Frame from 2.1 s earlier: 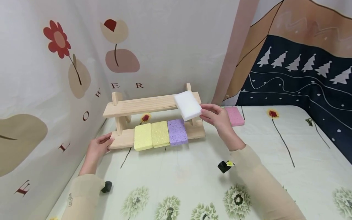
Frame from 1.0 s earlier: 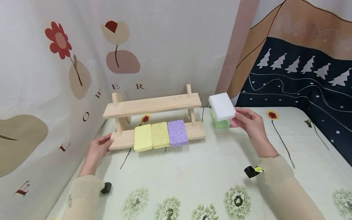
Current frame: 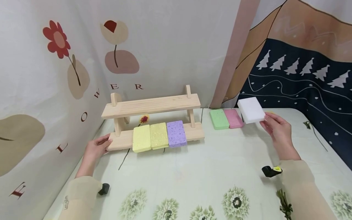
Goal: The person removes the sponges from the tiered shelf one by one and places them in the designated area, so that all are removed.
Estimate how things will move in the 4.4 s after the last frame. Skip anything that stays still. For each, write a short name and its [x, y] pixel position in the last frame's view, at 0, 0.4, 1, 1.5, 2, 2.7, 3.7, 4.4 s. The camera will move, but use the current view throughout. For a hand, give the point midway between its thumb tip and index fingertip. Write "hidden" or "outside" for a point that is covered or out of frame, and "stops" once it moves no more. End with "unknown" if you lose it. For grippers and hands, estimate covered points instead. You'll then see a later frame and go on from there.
right hand: [261, 114] [265, 114] [258, 118] [256, 117] [254, 119] [254, 119] [259, 116] [244, 110]

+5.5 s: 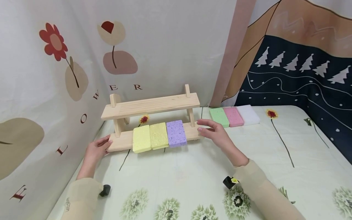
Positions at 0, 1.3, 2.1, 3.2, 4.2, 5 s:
purple sponge: [176, 133] [176, 133] [182, 134] [223, 136] [227, 138] [227, 137]
right hand: [193, 124] [179, 136] [186, 136] [229, 141] [233, 142] [226, 133]

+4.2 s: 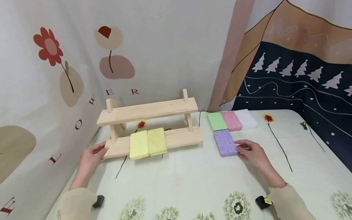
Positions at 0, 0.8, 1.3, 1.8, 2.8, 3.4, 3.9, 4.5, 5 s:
darker yellow textured sponge: [157, 141] [157, 141] [157, 141] [157, 141] [157, 140] [169, 140] [193, 137] [230, 129] [243, 133]
right hand: [232, 146] [224, 138] [197, 140] [177, 145] [161, 144] [175, 144] [200, 141] [236, 133] [251, 137]

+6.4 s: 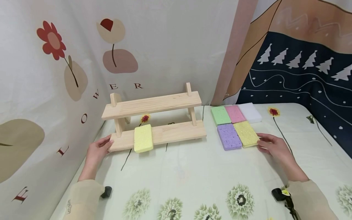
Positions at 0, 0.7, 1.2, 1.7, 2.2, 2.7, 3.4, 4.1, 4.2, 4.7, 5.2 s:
pale yellow sponge: [144, 138] [144, 138] [144, 138] [144, 138] [144, 138] [144, 138] [144, 138] [142, 138] [142, 138] [146, 141] [171, 140]
right hand: [253, 138] [253, 137] [252, 133] [234, 134] [208, 137] [185, 141] [156, 142] [146, 140] [146, 141] [151, 144] [180, 142]

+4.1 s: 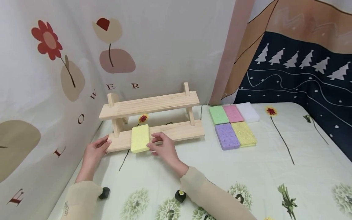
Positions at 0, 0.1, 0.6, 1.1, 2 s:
pale yellow sponge: [140, 139] [140, 139] [144, 141] [169, 139] [258, 123]
right hand: [144, 141] [144, 141] [149, 144] [179, 141] [269, 128]

